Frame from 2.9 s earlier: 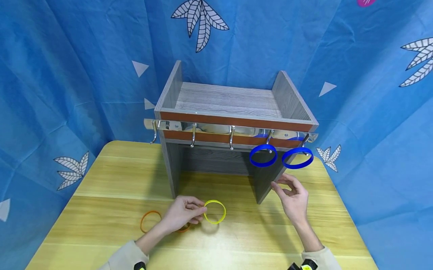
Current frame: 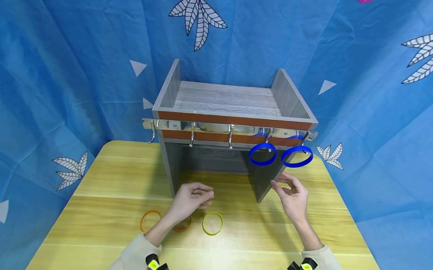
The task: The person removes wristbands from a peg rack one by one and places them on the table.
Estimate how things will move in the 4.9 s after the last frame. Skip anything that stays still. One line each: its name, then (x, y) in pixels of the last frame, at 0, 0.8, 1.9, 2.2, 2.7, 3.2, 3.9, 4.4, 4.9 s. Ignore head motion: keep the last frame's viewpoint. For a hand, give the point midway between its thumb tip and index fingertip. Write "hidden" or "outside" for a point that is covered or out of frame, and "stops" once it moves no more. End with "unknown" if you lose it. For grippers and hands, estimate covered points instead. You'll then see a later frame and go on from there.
left hand: (215, 192) (230, 174) (250, 159) (253, 159) (253, 160) (252, 158) (252, 157) (250, 157) (248, 159)

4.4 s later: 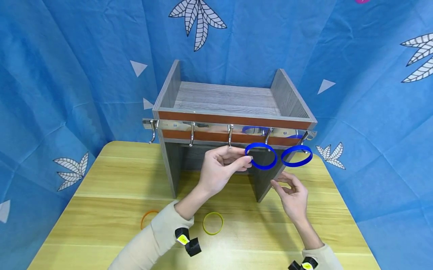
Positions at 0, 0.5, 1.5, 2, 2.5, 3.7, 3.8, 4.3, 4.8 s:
blue wristband: (260, 156) (260, 158) (246, 178) (240, 196) (240, 213) (243, 226) stops
left hand: (249, 157) (247, 159) (237, 177) (233, 193) (235, 209) (238, 220) stops

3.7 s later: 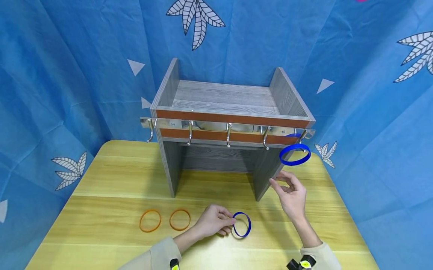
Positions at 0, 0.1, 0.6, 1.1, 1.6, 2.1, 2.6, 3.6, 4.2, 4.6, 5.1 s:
left hand: (237, 219) (237, 219) (235, 220) (234, 220) (228, 214) (210, 195) (178, 179) (169, 166) stops
right hand: (274, 175) (274, 176) (274, 176) (274, 176) (274, 175) (274, 176) (274, 176) (274, 176) (282, 174) (291, 172) (300, 167)

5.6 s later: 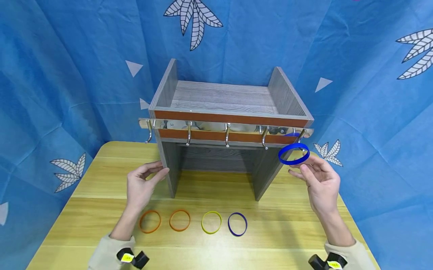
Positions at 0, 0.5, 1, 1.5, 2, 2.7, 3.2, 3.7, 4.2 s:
blue wristband: (294, 154) (294, 154) (296, 157) (303, 160) (298, 173) (275, 198) (265, 216) (263, 222) hidden
right hand: (302, 160) (302, 157) (306, 159) (315, 160) (310, 173) (286, 193) (274, 208) (270, 214) unknown

